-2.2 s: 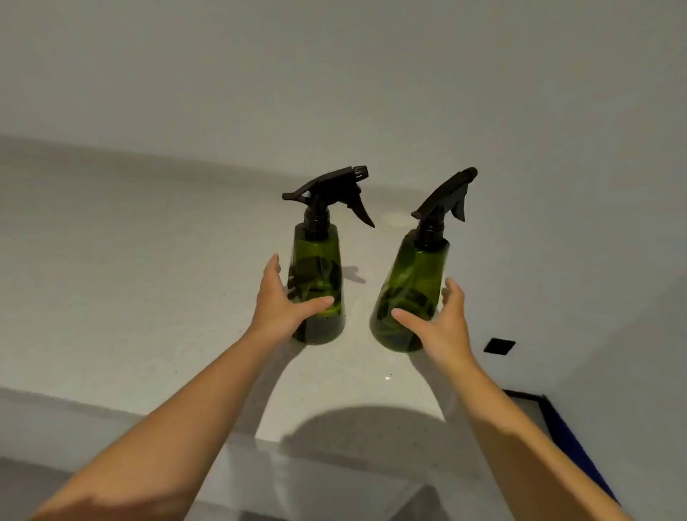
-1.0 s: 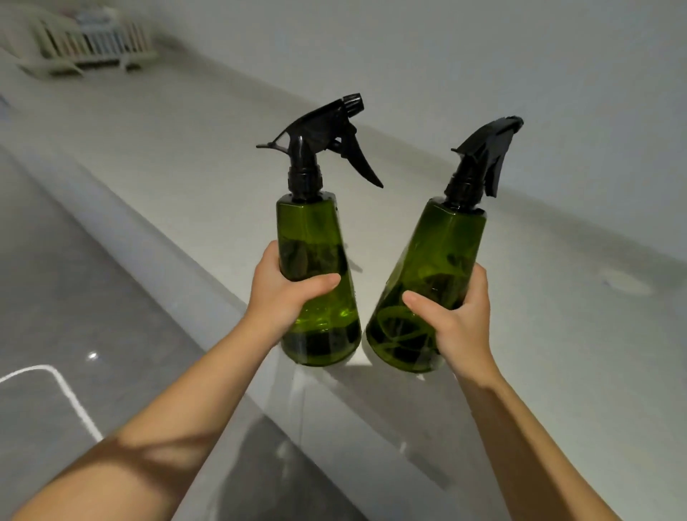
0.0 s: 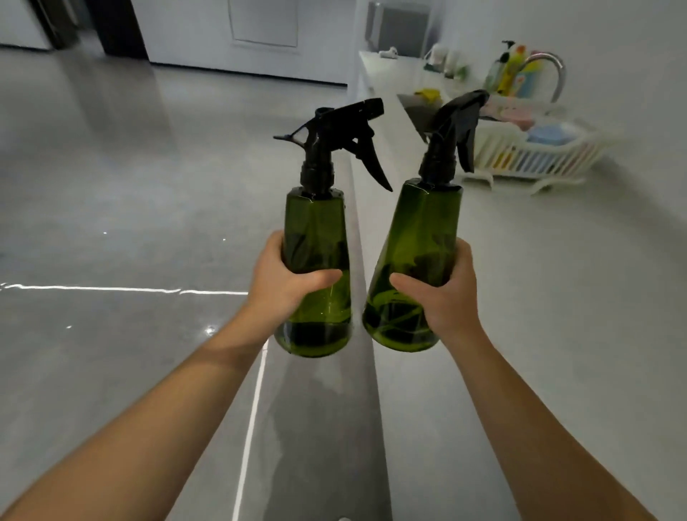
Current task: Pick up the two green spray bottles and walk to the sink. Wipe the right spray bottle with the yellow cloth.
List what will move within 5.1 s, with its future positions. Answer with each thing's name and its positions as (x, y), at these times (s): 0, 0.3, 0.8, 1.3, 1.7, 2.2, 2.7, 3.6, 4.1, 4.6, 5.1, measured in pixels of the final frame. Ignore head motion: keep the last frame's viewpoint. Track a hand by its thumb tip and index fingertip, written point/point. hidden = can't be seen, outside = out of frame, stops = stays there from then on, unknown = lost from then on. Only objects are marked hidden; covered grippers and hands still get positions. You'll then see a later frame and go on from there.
green spray bottle: (316, 249) (295, 162) (280, 78) (301, 45) (315, 36) (350, 31) (393, 38) (425, 58) stops
green spray bottle: (421, 243) (368, 157) (331, 82) (335, 49) (342, 41) (370, 37) (407, 45) (419, 55) (414, 49) (421, 57) (421, 61)
left hand: (340, 269)/(310, 233) (312, 176)/(290, 154) (290, 87)/(277, 73) (310, 51)/(299, 41) (321, 42)/(315, 34) (353, 36)/(351, 30) (392, 42)/(396, 38) (418, 62)/(430, 58) (403, 48)/(417, 51) (415, 61)/(426, 61) (415, 63)/(426, 65)
right hand: (387, 275)/(429, 234) (348, 180)/(375, 153) (317, 96)/(338, 82) (326, 59)/(340, 50) (332, 47)/(347, 44) (361, 42)/(375, 39) (398, 49)/(412, 47) (412, 60)/(423, 59) (407, 53)/(420, 51) (427, 75)/(435, 77) (426, 88)/(430, 90)

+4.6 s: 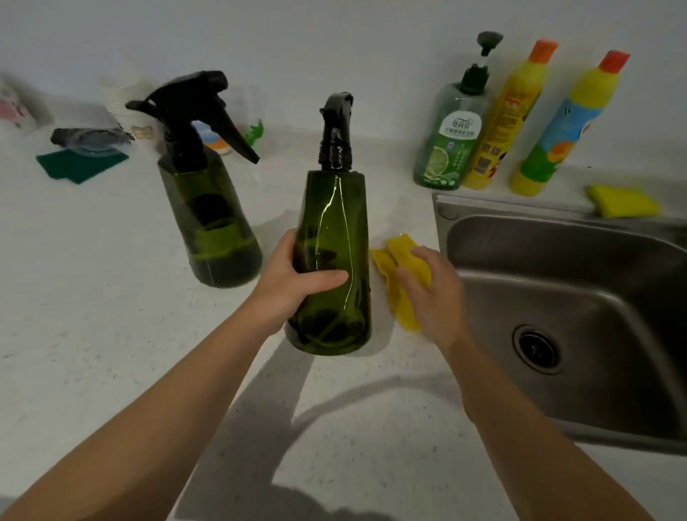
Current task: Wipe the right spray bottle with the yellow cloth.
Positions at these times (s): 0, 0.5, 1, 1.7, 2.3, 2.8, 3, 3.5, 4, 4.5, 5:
green spray bottle: (333, 243) (329, 249) (362, 234) (362, 233) (374, 223) (365, 239) (360, 223) (362, 231) (345, 201) (334, 180) (375, 228)
yellow cloth: (401, 277) (403, 298) (387, 297) (404, 237) (411, 250) (409, 240) (396, 252) (408, 236) (378, 306) (373, 312) (407, 279)
left hand: (359, 283)/(328, 228) (351, 283)/(322, 232) (391, 276)/(358, 207) (387, 255)/(362, 188) (372, 200)/(371, 173) (397, 237)/(379, 166) (387, 211)/(360, 139) (391, 232)/(354, 147) (354, 190)/(322, 126) (348, 171)/(320, 147) (396, 223)/(389, 196)
right hand: (399, 263)/(407, 245) (384, 279)/(386, 271) (418, 230)/(406, 212) (421, 171)/(419, 134) (435, 192)/(448, 143) (423, 181)/(444, 116) (404, 199)/(386, 178) (407, 157)/(421, 123) (372, 273)/(403, 225) (357, 286)/(388, 228) (406, 223)/(434, 183)

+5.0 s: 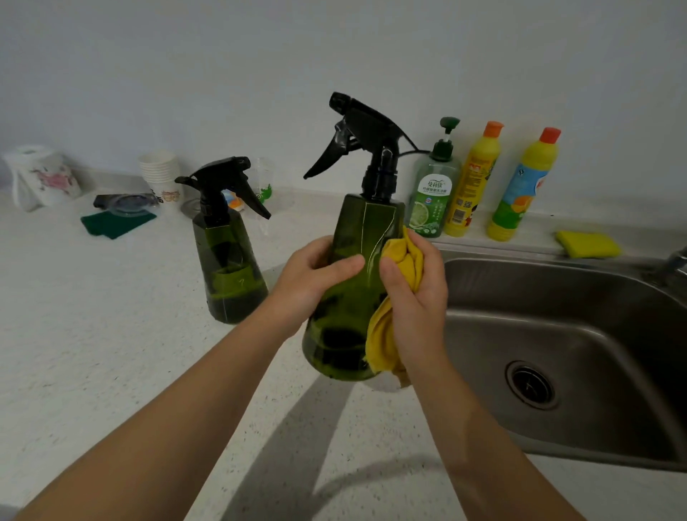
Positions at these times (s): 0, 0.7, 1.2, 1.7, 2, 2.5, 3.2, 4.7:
green spray bottle: (357, 263) (341, 250) (358, 264) (353, 270) (336, 250) (350, 264) (338, 273) (339, 280)
yellow cloth: (389, 306) (369, 289) (387, 301) (389, 276) (360, 307) (377, 303) (367, 275) (366, 284)
left hand: (372, 259)/(367, 240) (350, 220)/(339, 196) (368, 240)/(368, 240) (364, 241)/(365, 217) (336, 217)/(333, 205) (351, 240)/(359, 237) (349, 226)/(351, 221) (340, 224)/(341, 215)
right hand: (381, 259)/(399, 230) (357, 259)/(370, 221) (380, 256)/(404, 226) (379, 226)/(389, 198) (346, 286)/(360, 242) (368, 259)/(391, 226) (355, 234)/(360, 202) (352, 251)/(364, 214)

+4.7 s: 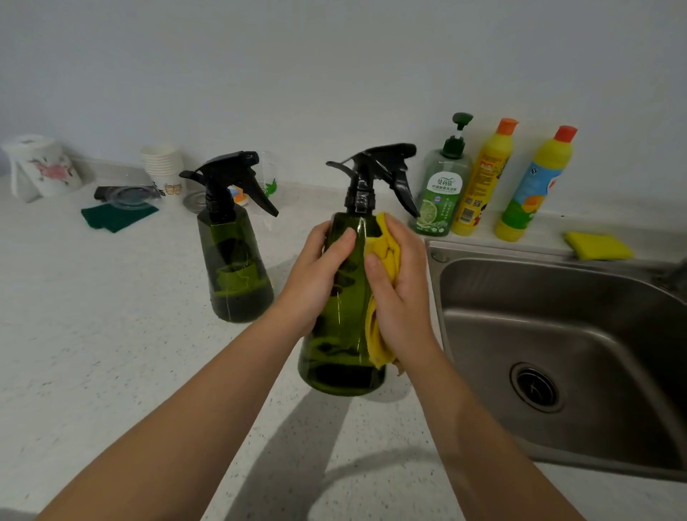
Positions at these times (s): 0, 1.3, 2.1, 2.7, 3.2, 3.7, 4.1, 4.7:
green spray bottle: (350, 283) (344, 270) (356, 294) (342, 261) (349, 275) (352, 286) (363, 296) (352, 300)
yellow cloth: (379, 288) (363, 308) (391, 294) (352, 325) (385, 306) (380, 312) (388, 321) (384, 263)
left hand: (353, 224)/(352, 215) (348, 208)/(350, 199) (380, 238)/(384, 222) (346, 198)/(340, 199) (357, 237)/(363, 228) (382, 261)/(375, 232) (382, 280)/(378, 244) (360, 288)/(357, 258)
right hand: (365, 253)/(378, 215) (352, 280)/(376, 236) (386, 252)/(392, 226) (336, 320)/(363, 267) (369, 254)/(370, 237) (383, 260)/(388, 231) (385, 282)/(392, 252) (352, 205)/(354, 174)

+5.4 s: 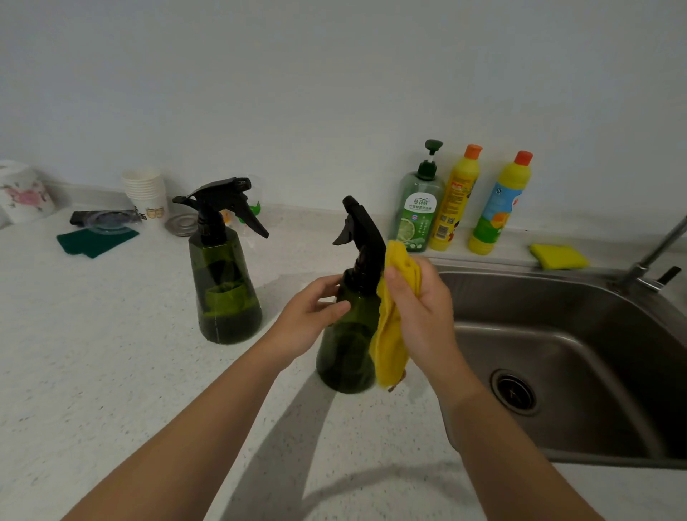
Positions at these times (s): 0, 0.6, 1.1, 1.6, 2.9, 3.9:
green spray bottle: (354, 312) (354, 310) (342, 304) stops
yellow cloth: (392, 314) (422, 290) (393, 236) (384, 242) (374, 246) (391, 359)
left hand: (350, 296)/(349, 272) (364, 300)/(356, 268) (348, 298)/(343, 260) (335, 292)/(340, 255) (358, 299)/(345, 253) (345, 309)/(340, 272)
right hand: (385, 263)/(382, 268) (416, 242)/(422, 230) (382, 195)/(391, 179) (367, 213)/(377, 194) (373, 207)/(384, 176) (389, 326)/(402, 316)

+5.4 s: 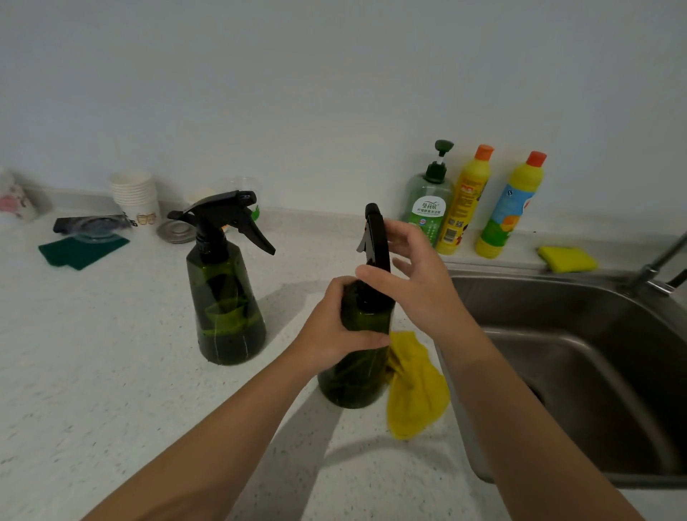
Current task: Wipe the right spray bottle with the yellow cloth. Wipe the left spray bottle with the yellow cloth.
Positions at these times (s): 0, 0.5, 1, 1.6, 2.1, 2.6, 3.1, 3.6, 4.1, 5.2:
green spray bottle: (222, 288) (222, 288) (222, 288) (222, 288) (222, 288) (222, 288) (222, 288) (222, 288) (222, 288) (252, 278)
green spray bottle: (362, 322) (362, 324) (364, 324) (361, 323) (359, 252) (375, 208) stops
yellow cloth: (414, 385) (414, 385) (414, 385) (414, 385) (414, 385) (414, 385) (414, 385) (414, 385) (378, 381) (287, 305)
left hand: (392, 335)/(370, 280) (384, 339)/(372, 291) (386, 341)/(373, 287) (361, 377)/(340, 324) (362, 293)/(337, 259) (374, 250)/(357, 219) (376, 241)/(361, 213) (366, 318)/(350, 289) (327, 344)/(312, 315) (272, 263)/(264, 242)
right hand: (350, 266)/(370, 222) (375, 269)/(351, 231) (375, 264)/(359, 226) (358, 364)/(381, 322) (360, 279)/(378, 253) (373, 236)/(389, 217) (374, 233)/(389, 212) (384, 323)/(398, 300) (370, 350)/(368, 331) (297, 245)/(291, 227)

